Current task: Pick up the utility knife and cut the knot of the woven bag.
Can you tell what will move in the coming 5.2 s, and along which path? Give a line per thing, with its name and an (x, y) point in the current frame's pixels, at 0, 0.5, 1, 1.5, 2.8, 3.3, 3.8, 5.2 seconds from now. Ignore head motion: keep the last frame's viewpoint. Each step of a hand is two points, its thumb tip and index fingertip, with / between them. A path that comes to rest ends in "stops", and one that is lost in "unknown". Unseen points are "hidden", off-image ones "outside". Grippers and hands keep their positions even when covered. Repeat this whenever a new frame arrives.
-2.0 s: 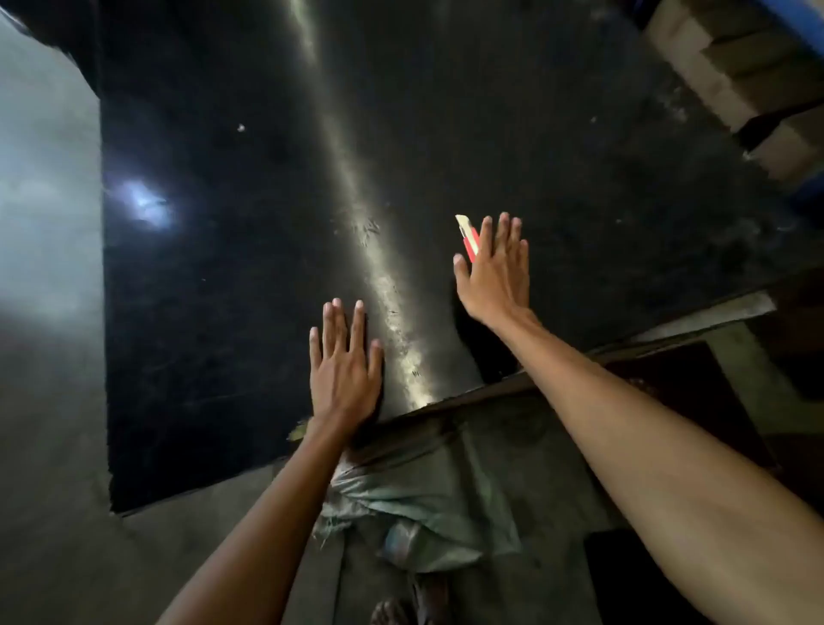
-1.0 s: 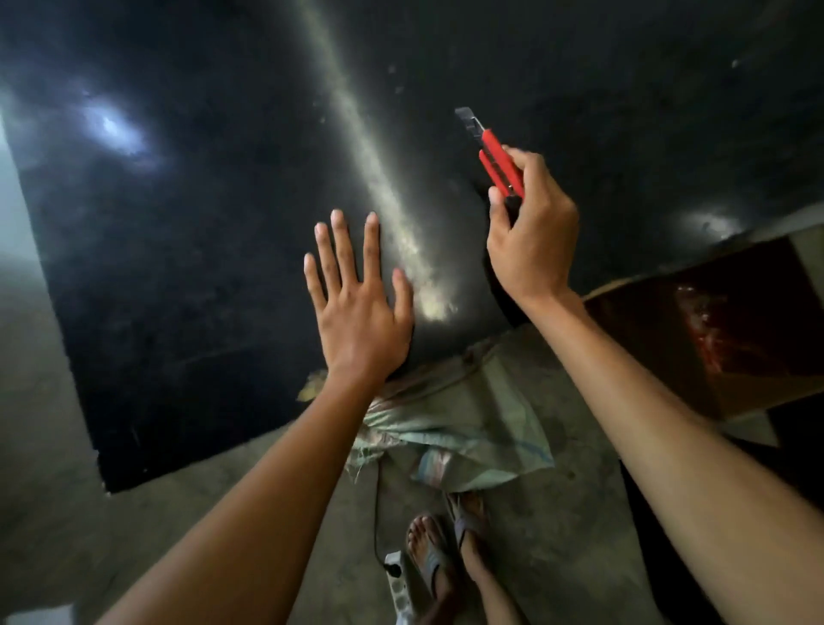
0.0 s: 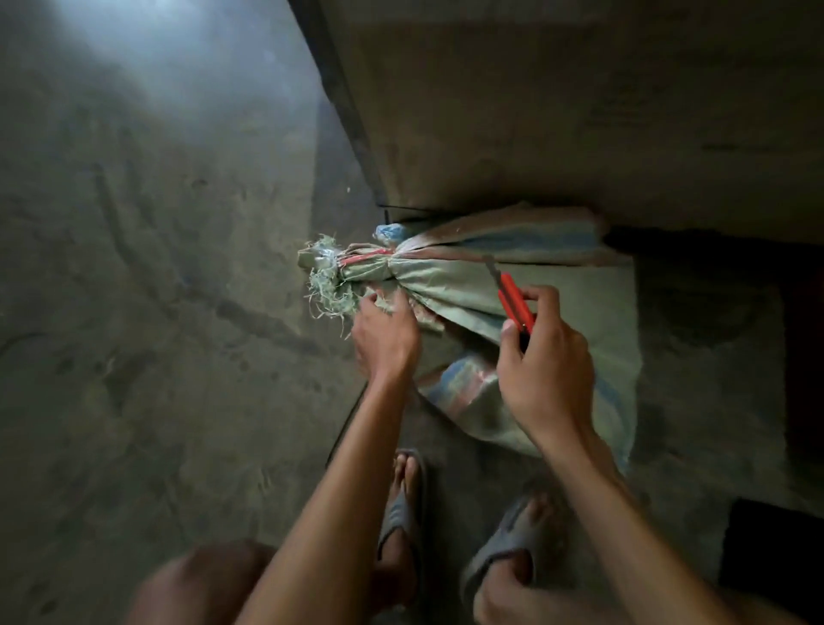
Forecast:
red utility knife: (514, 302) (496, 267) (651, 302) (741, 333) (630, 287) (616, 297) (617, 305) (587, 360)
green striped woven bag: (496, 329) (497, 340) (532, 388) (556, 393) (526, 379) (513, 392) (513, 388) (513, 382)
left hand: (394, 288)/(378, 304) (395, 238)/(380, 256) (495, 269)/(470, 229) (585, 292)/(545, 209) unknown
right hand: (510, 316)/(521, 295) (488, 273)/(495, 267) (657, 312)/(639, 312) (746, 343)/(732, 330) (583, 294)/(618, 285) (577, 305)/(599, 298) (578, 320)/(577, 314) (591, 385)/(584, 324)

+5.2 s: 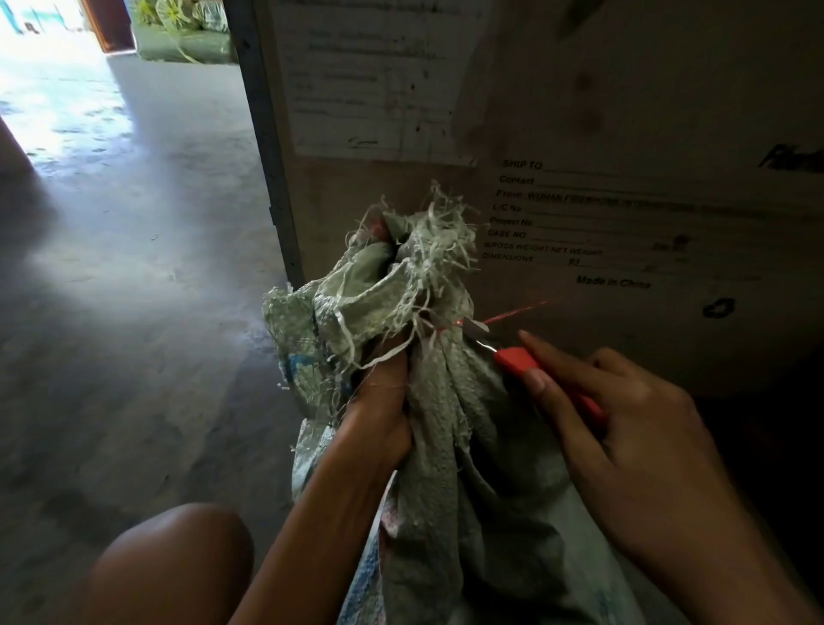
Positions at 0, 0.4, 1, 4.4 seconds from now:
red utility knife: (528, 369) (532, 368) (520, 387) (547, 373)
green striped woven bag: (451, 457) (452, 453) (435, 461) (467, 457)
left hand: (415, 311)/(459, 323) (383, 296)/(412, 299) (340, 242)/(412, 330) (409, 317)/(442, 319)
right hand: (537, 375)/(512, 328) (533, 370)/(513, 326) (516, 404)/(499, 345) (539, 385)/(551, 343)

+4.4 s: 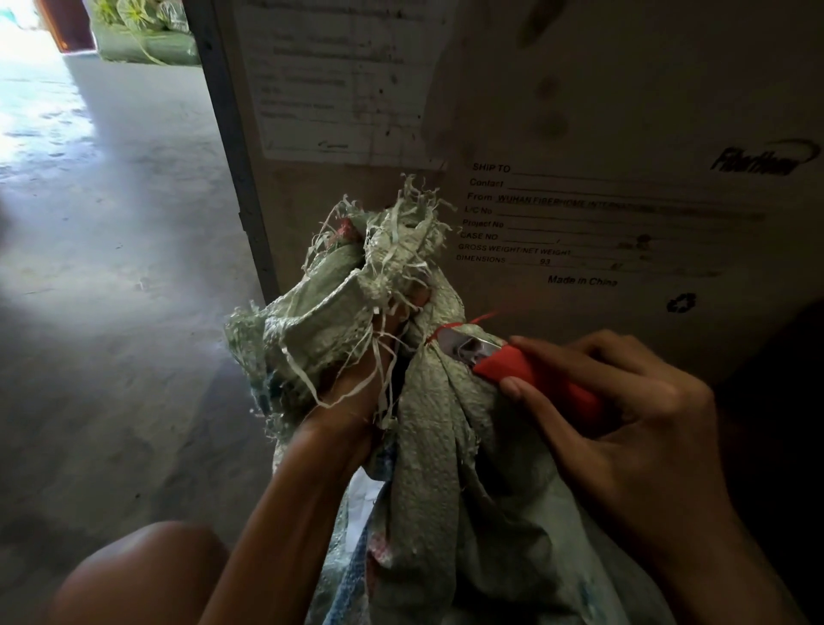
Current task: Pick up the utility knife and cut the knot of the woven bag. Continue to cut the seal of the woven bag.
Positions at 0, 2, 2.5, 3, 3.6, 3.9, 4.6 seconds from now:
red utility knife: (518, 371) (597, 342) (526, 372) (558, 335) (520, 329) (492, 336) (483, 343)
green striped woven bag: (444, 457) (483, 485) (424, 485) (438, 481) (423, 471) (412, 473) (413, 483)
right hand: (509, 384)/(521, 342) (536, 355)/(595, 336) (437, 409)/(477, 374) (522, 343)/(530, 337) (517, 336)/(500, 316) (489, 346)/(474, 308) (471, 350)/(462, 307)

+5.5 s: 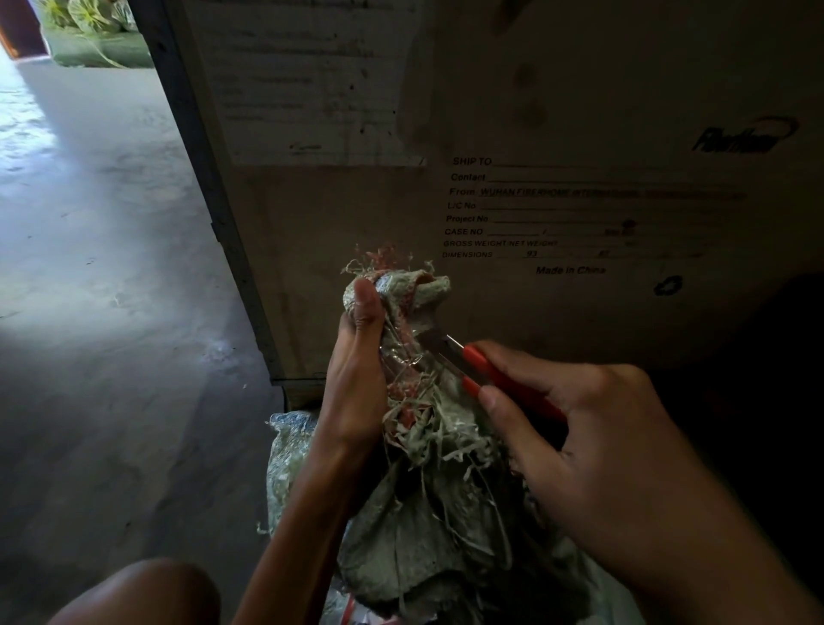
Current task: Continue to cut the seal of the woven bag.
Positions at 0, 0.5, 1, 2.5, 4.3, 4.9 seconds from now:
red utility knife: (489, 374) (567, 338) (583, 349) (525, 351) (517, 377) (617, 360)
green striped woven bag: (425, 503) (447, 507) (506, 529) (455, 506) (458, 523) (483, 536)
left hand: (364, 282)/(396, 295) (372, 291)/(439, 322) (510, 352)/(488, 348) (399, 307)/(437, 334) (397, 307)/(415, 328) unknown
right hand: (484, 395)/(463, 328) (536, 361)/(527, 305) (528, 356)/(558, 321) (517, 360)/(496, 349) (500, 379)/(501, 333) (579, 359)/(568, 361)

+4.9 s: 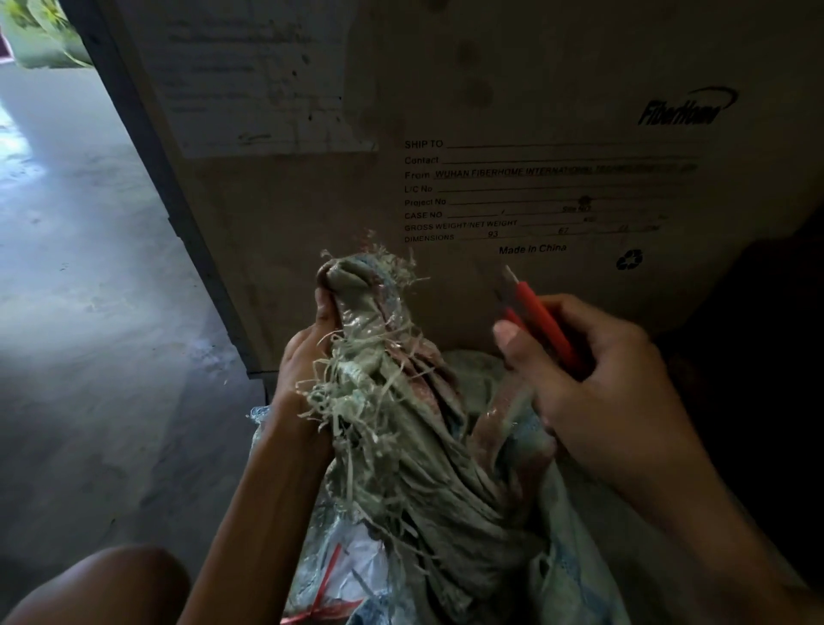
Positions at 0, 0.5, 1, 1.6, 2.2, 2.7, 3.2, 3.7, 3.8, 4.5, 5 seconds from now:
red utility knife: (541, 323) (517, 326) (519, 313) (496, 322) (454, 344) (476, 390) (539, 331) (545, 318) (538, 316) (533, 336) (529, 333)
green striped woven bag: (433, 500) (453, 509) (455, 510) (426, 501) (406, 500) (426, 510) (465, 519) (463, 507) (460, 506) (455, 506) (452, 525)
right hand: (502, 324)/(502, 329) (471, 324)/(476, 315) (475, 329)/(476, 316) (489, 327)/(482, 296) (443, 351)/(441, 307) (461, 391)/(444, 345) (495, 327)/(499, 315) (512, 330)/(488, 314) (504, 324)/(489, 311) (487, 359)/(493, 327) (480, 334)/(497, 317)

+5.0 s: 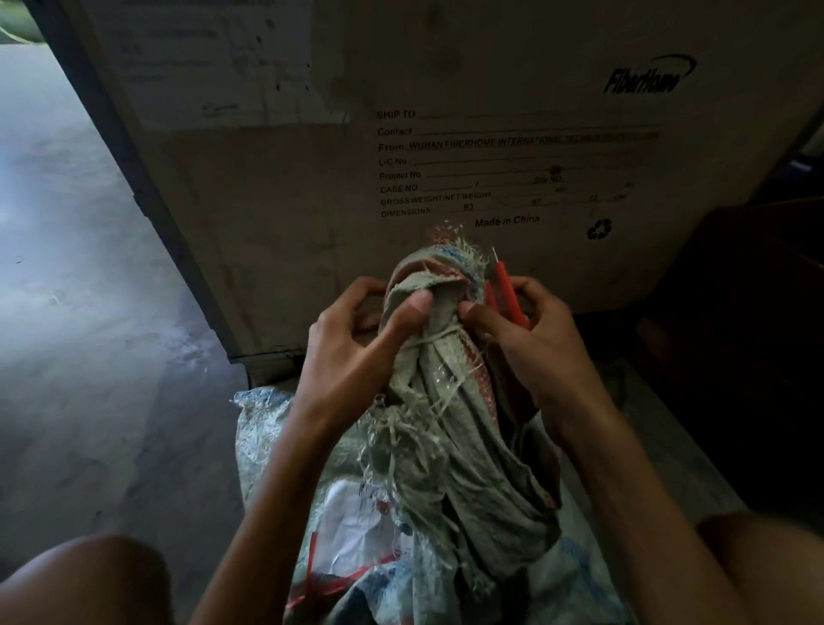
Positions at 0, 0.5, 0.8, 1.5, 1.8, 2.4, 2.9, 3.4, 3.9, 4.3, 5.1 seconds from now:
red utility knife: (505, 295) (478, 305) (490, 301) (539, 269) (547, 263) (499, 278) (520, 275) (497, 252) (502, 292) (569, 236) (409, 334)
green striped woven bag: (438, 477) (427, 469) (430, 473) (438, 461) (436, 465) (408, 444) (410, 438) (404, 435) (406, 455) (428, 456) (378, 452)
left hand: (423, 293)/(414, 305) (365, 271)/(383, 320) (374, 310)/(423, 329) (402, 276)/(417, 302) (431, 331)/(430, 352) (389, 260)/(411, 336) (350, 248)/(396, 257) (379, 263)/(359, 279) (346, 265)/(338, 288) (376, 264)/(323, 273) (332, 259)/(386, 274)
right hand: (457, 297)/(474, 282) (431, 318)/(434, 317) (443, 306)/(454, 300) (482, 293)/(493, 279) (483, 304)/(496, 269) (397, 345)/(457, 278) (442, 336)/(476, 274) (487, 257)/(452, 254) (433, 389)/(459, 314) (532, 213)/(513, 233) (396, 367)/(388, 294)

